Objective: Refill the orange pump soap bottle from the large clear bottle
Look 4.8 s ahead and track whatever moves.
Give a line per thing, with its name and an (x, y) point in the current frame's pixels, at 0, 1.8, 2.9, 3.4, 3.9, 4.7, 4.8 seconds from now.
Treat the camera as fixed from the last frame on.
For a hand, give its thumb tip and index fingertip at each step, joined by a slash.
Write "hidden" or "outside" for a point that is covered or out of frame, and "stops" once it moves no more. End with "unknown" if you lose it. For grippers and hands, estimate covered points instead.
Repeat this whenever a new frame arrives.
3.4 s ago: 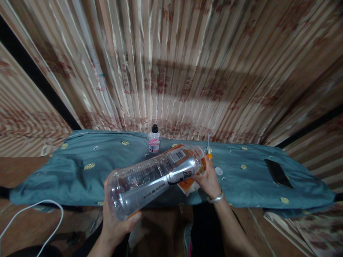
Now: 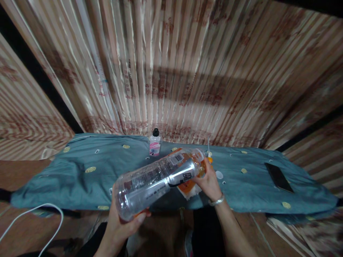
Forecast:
left hand: (147, 207)/(130, 181) (142, 203)/(128, 177) (139, 205)/(127, 177) (139, 205)/(124, 176) stops

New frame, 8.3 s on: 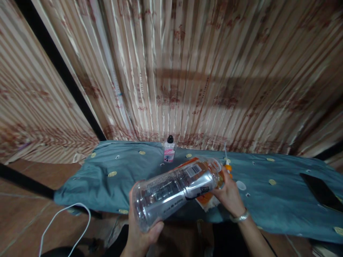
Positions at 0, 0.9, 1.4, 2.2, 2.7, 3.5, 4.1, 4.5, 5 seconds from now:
left hand: (162, 216)/(143, 183) (164, 218)/(146, 183) (160, 213)/(141, 183) (151, 211)/(138, 184) unknown

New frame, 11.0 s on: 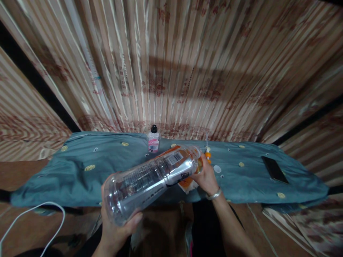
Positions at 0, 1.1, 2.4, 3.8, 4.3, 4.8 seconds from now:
left hand: (140, 207)/(118, 177) (140, 207)/(119, 178) (135, 205)/(115, 178) (130, 204)/(114, 178) (130, 205)/(114, 179) (136, 205)/(117, 179)

